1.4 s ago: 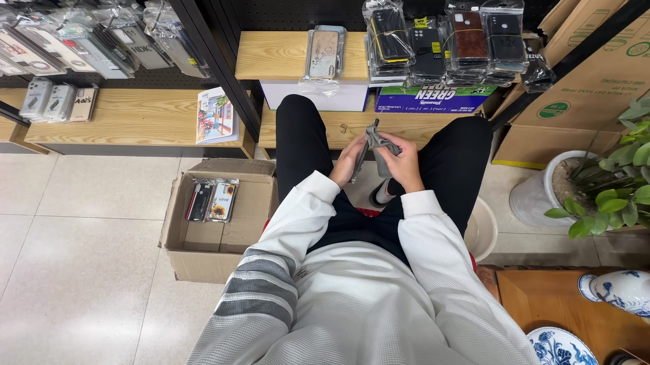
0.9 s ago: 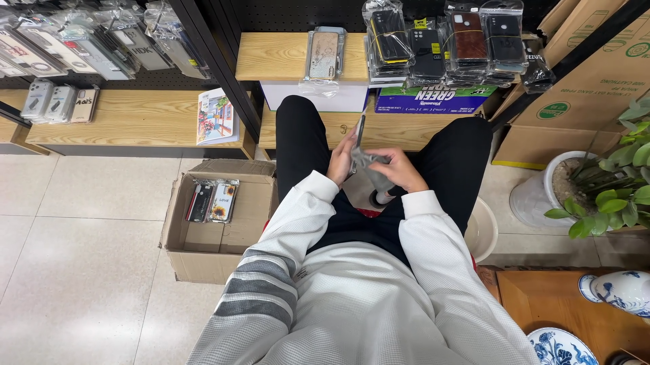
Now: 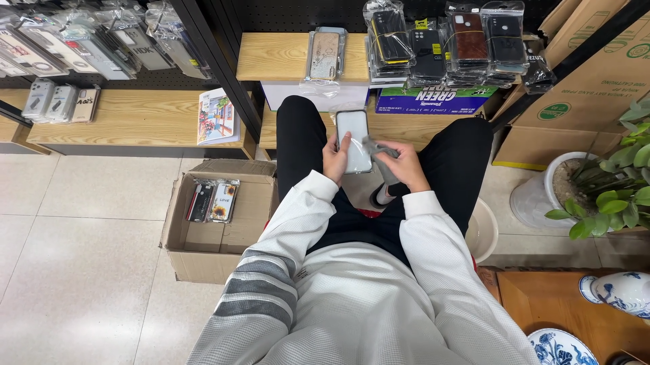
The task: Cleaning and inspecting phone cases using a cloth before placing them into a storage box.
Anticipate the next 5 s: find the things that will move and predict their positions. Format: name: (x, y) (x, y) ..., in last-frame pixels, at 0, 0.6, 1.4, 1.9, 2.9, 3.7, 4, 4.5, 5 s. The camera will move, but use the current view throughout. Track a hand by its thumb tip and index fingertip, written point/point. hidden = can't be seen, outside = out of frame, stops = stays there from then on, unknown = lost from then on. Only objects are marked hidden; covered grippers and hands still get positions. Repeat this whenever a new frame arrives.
light gray phone case in clear plastic wrap: (353, 141) (374, 150) (373, 149) (374, 149) (369, 153) (371, 156) (361, 147) (372, 157) (365, 148)
gray cleaning cloth: (384, 157) (403, 140) (400, 140) (401, 141) (384, 148) (388, 143) (372, 163) (393, 144) (385, 152)
left hand: (352, 131)/(347, 127) (368, 144)/(367, 135) (385, 141)/(381, 131) (383, 142)/(382, 130) (349, 129)/(371, 131) (352, 131)/(379, 134) (340, 126)/(355, 124) (353, 131)/(376, 134) (352, 126)/(364, 124)
right hand: (375, 152)/(373, 139) (399, 132)/(403, 122) (395, 136)/(399, 125) (397, 138)/(400, 126) (380, 147)/(376, 133) (386, 144)/(385, 130) (366, 164)/(360, 151) (390, 142)/(390, 129) (378, 150)/(376, 137)

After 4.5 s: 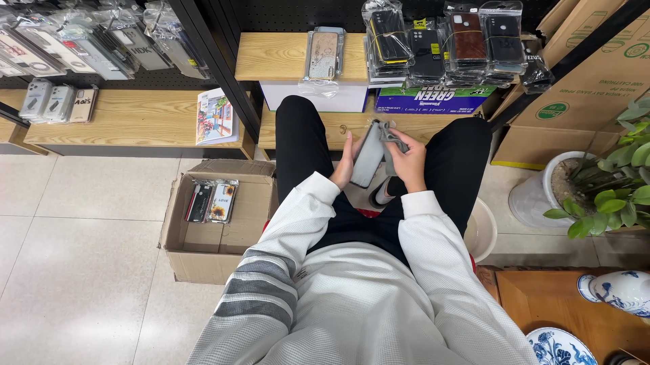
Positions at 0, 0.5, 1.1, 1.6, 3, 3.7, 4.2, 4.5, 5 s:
light gray phone case in clear plastic wrap: (370, 155) (363, 146) (353, 140) (350, 137) (355, 140) (373, 154) (369, 158) (364, 152) (365, 152)
gray cleaning cloth: (391, 143) (382, 151) (373, 159) (376, 159) (382, 149) (396, 141) (388, 141) (375, 155) (375, 156)
left hand: (351, 130)/(373, 133) (349, 125)/(362, 123) (347, 133)/(340, 127) (344, 128)/(336, 122) (347, 128)/(341, 123) (369, 146)/(365, 138) (361, 134)/(367, 137) (344, 129)/(357, 136) (340, 131)/(357, 136)
right hand: (388, 141)/(388, 128) (376, 149)/(374, 136) (368, 159)/(363, 146) (371, 158)/(367, 144) (376, 146)/(378, 132) (390, 136)/(394, 124) (383, 141)/(383, 128) (368, 157)/(364, 143) (368, 157)/(362, 142)

